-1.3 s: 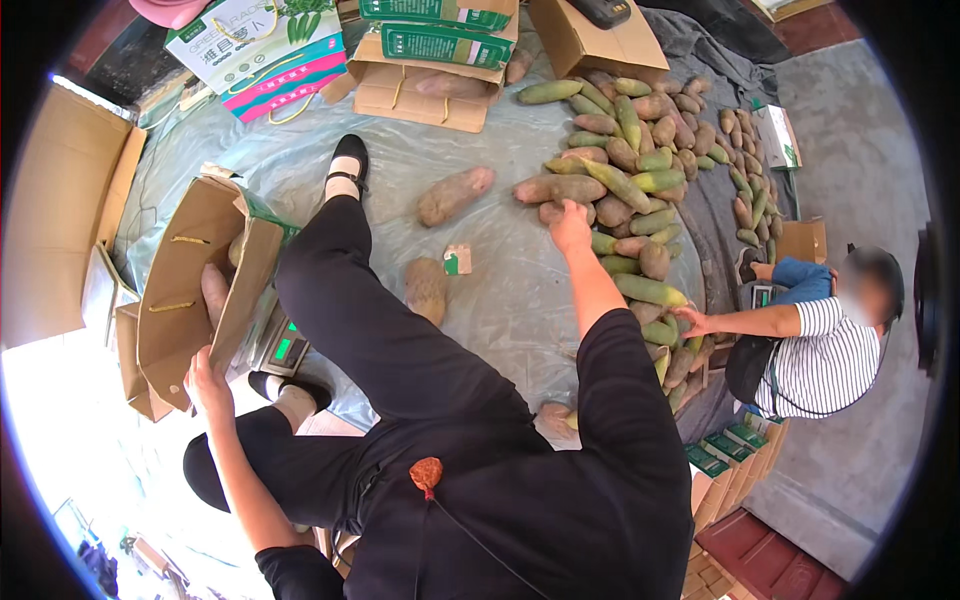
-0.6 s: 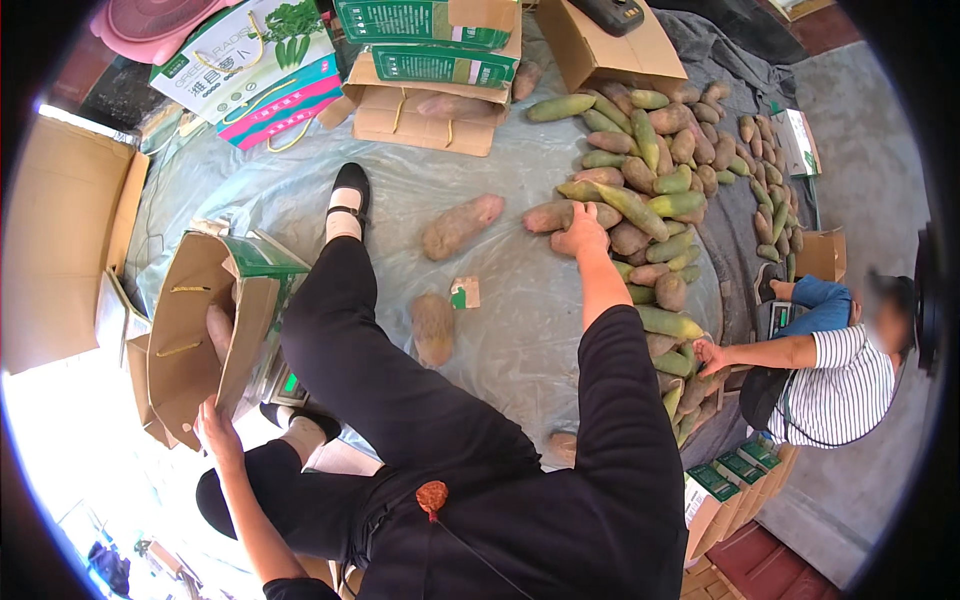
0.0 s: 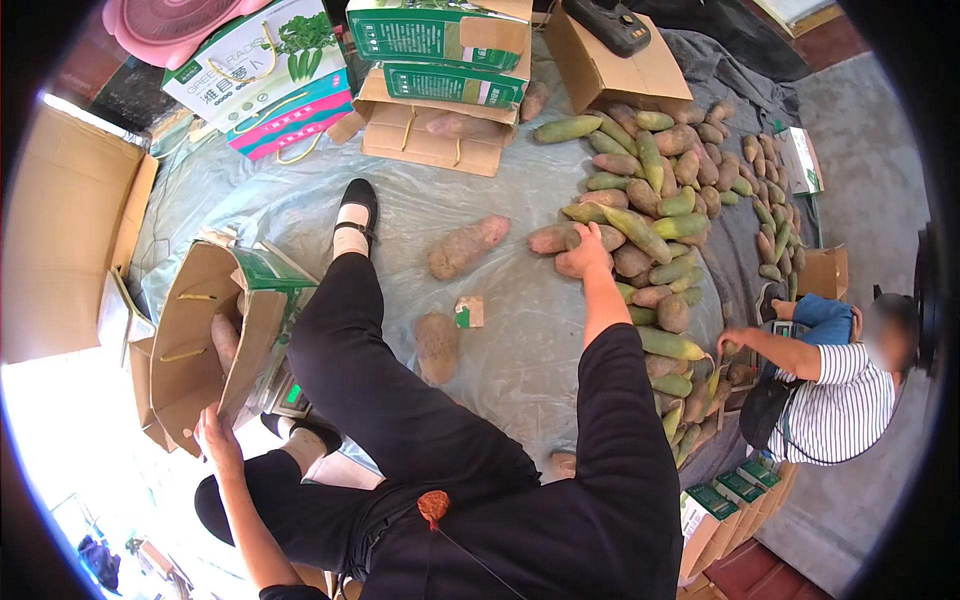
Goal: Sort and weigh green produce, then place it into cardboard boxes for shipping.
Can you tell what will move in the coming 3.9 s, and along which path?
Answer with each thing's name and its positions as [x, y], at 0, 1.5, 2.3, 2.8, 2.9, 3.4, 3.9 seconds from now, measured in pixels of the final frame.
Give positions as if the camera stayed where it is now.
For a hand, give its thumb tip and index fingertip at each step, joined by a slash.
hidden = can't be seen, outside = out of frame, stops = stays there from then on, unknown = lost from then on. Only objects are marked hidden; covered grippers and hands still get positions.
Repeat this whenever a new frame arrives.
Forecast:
thick brown radish: [598, 237] [492, 321] [214, 268] [241, 346] stops
long green radish: [638, 232] [638, 232] [638, 232] [638, 232] [638, 232] [638, 232] [468, 318]
right hand: [571, 256]/[577, 226] [468, 352]/[488, 335] [224, 315]/[172, 266] [203, 336]/[172, 291] [241, 279]/[230, 233] [503, 332]/[508, 320] [465, 341]/[479, 324]

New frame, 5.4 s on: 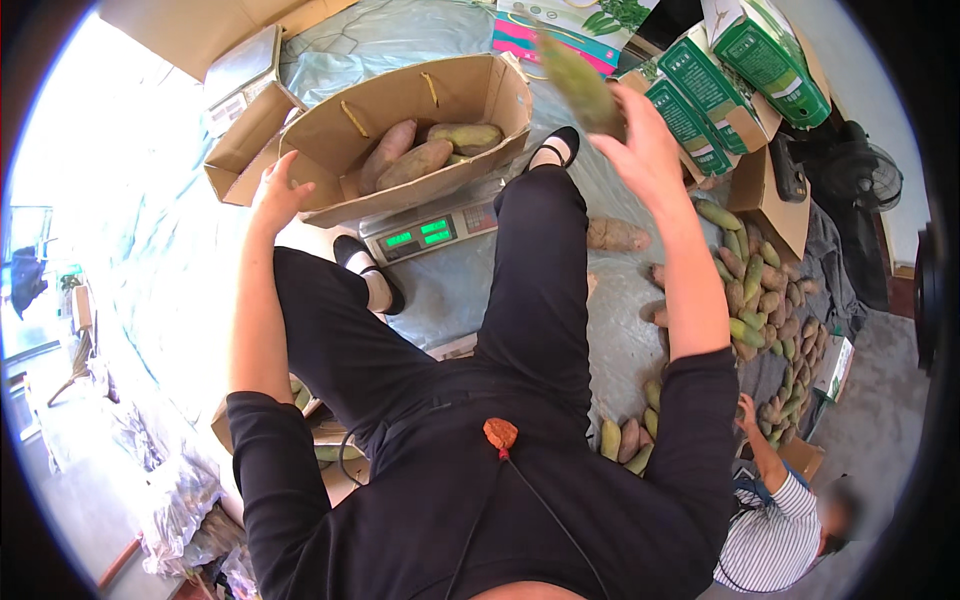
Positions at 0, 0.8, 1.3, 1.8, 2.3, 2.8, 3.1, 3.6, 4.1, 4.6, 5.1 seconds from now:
long green radish: [579, 84] [420, 131] stops
short yellow-green radish: hidden hidden hidden hidden hidden hidden hidden [585, 423] [608, 352] [582, 112] [375, 136]
left hand: [310, 187]/[293, 151] [303, 193]/[294, 159] [289, 190]/[283, 157] [290, 188]/[281, 160] [294, 176]/[283, 150] [283, 178]/[270, 158] [293, 180]/[284, 156] [298, 186]/[287, 160] [307, 185]/[294, 156] stops
right hand: [600, 137]/[613, 89] [612, 217]/[620, 201] [557, 367]/[560, 360] [559, 365]/[563, 355] [532, 457]/[536, 450] [542, 467]/[551, 458] [556, 462]/[557, 450] [601, 400]/[596, 394] [636, 337]/[632, 327] [626, 93]/[609, 68] [372, 60]/[355, 48]

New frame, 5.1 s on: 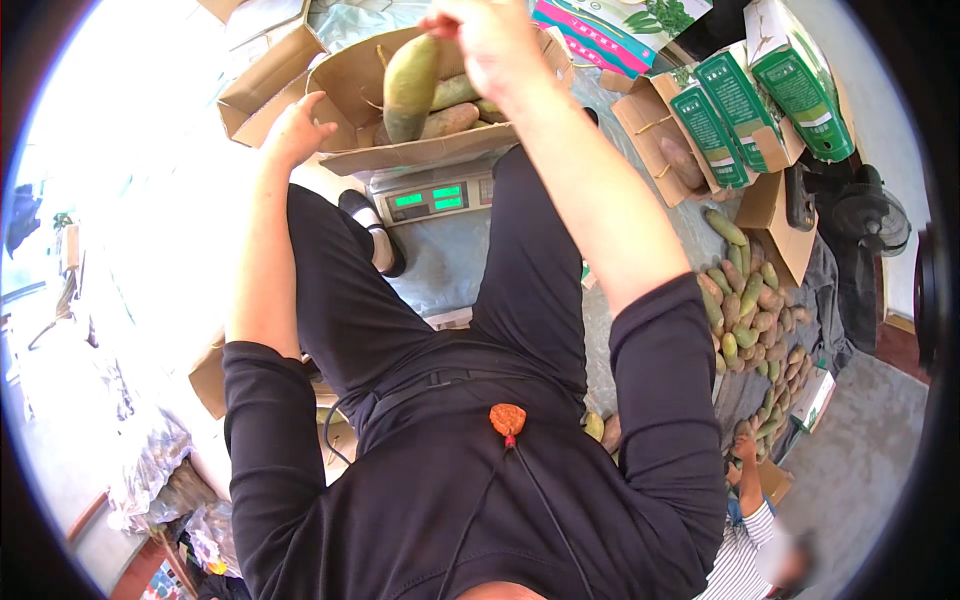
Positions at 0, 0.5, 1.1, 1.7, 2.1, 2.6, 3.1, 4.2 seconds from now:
short yellow-green radish: [410, 87] [367, 101] [396, 120] stops
left hand: [332, 128]/[323, 94] [322, 121]/[316, 89] [310, 122]/[304, 92] [321, 120]/[311, 90] [316, 117]/[309, 89] [313, 119]/[306, 90] [326, 115]/[312, 89] [337, 69]/[315, 49]
right hand: [433, 2]/outside [400, 35]/[382, 23] [581, 304]/[580, 308] [550, 326]/[556, 325] [543, 335]/[548, 335] [541, 331]/[543, 330] unknown

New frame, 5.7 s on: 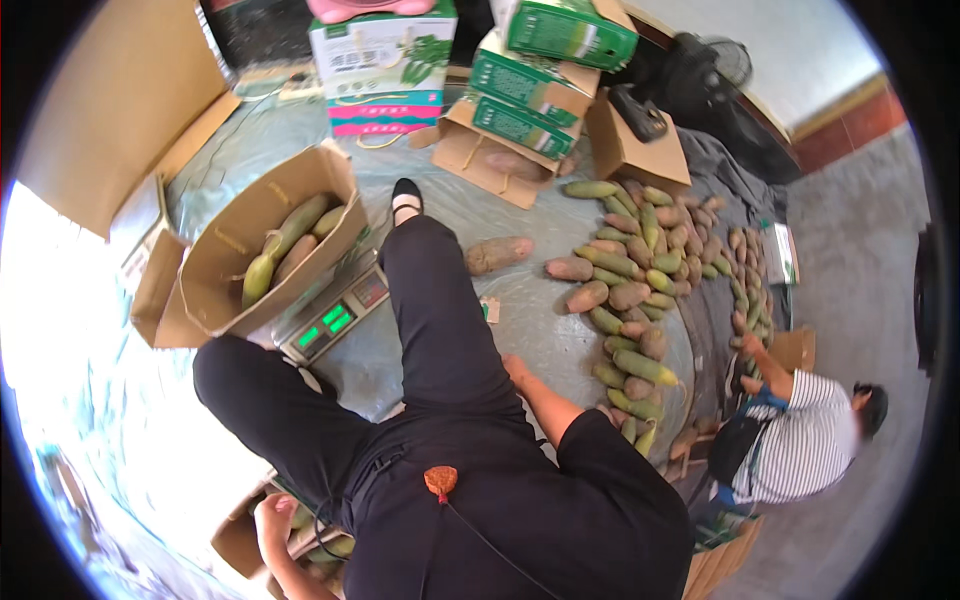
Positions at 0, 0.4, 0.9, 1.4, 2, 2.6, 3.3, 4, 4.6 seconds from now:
green and white cardboard gift box: [274, 243] [274, 243] [274, 243] [294, 234] [237, 284] [229, 456] [241, 451] [241, 451] hidden
left hand: [288, 502]/[285, 497] [188, 377]/[186, 366] [203, 300]/[195, 308] [220, 300]/[224, 310] [198, 355]/[198, 353] [202, 505]/[206, 510] [202, 497]/[198, 495] [161, 397]/[148, 383] [260, 284]/[251, 259]

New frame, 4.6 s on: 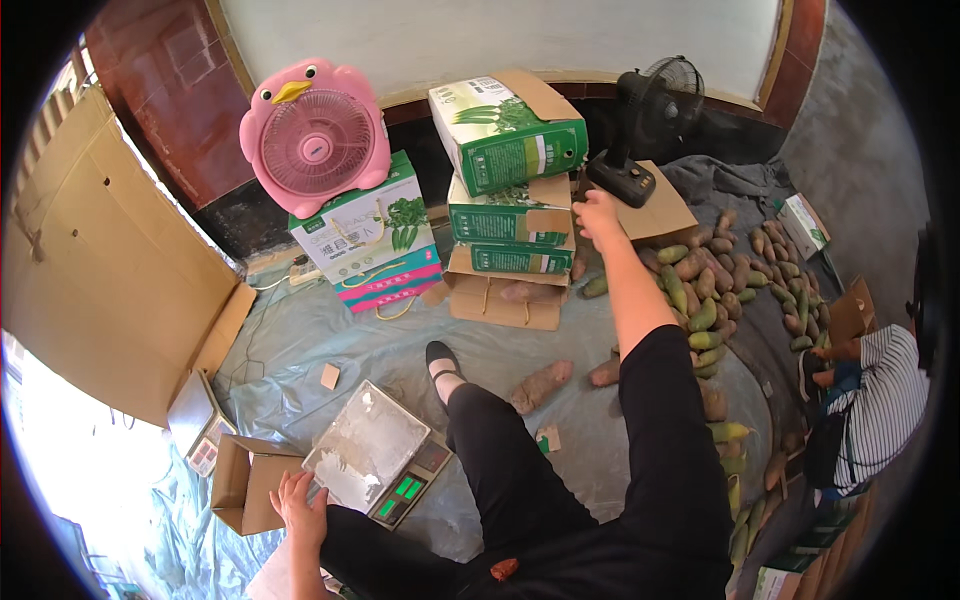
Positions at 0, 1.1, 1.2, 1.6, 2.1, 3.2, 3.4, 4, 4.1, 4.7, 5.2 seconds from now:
green and white cardboard gift box: [507, 132] [479, 139] [478, 140] [469, 165] [417, 259] [325, 468] [324, 463] [342, 470] [346, 468] [353, 464] [334, 476]
left hand: [326, 496]/[311, 477] [318, 502]/[301, 484] [316, 504]/[300, 486] [311, 509]/[296, 491] [301, 526]/[284, 510] [298, 530]/[273, 505] [300, 531]/[276, 509] [356, 534]/[349, 519] [356, 530]/[349, 520] [355, 521]/[350, 516] [345, 531]/[342, 525]
right hand: [573, 205]/[586, 193] [529, 154]/[527, 155] [523, 154]/[521, 154] [522, 164]/[517, 176] [439, 238]/[448, 251] [396, 464]/[397, 454] [388, 445]/[391, 439] [534, 390]/[534, 379] [573, 421]/[572, 411] [574, 526]/[576, 518] [560, 487]/[564, 476]

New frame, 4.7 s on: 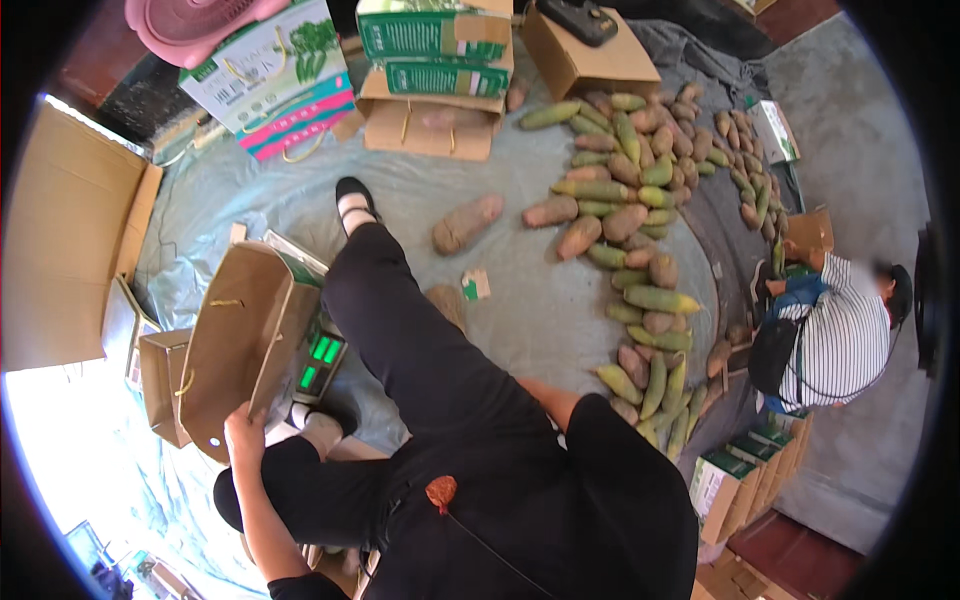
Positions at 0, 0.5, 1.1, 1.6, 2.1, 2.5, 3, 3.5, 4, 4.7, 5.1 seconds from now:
green and white cardboard gift box: [250, 342] [236, 362] [240, 363] [244, 360] [236, 350] [224, 335] [227, 347] [229, 333] [234, 335] [233, 346] [239, 335]
green radish with yellow tip: [660, 300] [660, 300] [641, 292] [639, 298] [580, 314] [516, 244] [206, 285] [245, 357] [248, 327] stops
right hand: [502, 386]/[503, 376] [483, 342]/[486, 329] [656, 284]/[659, 272] [660, 304]/[664, 291] [587, 334]/[599, 319] [536, 268]/[542, 243] [252, 277]/[232, 243] [246, 347]/[243, 344] [267, 208]/[262, 189] [547, 276]/[552, 276] [558, 247]/[567, 252]

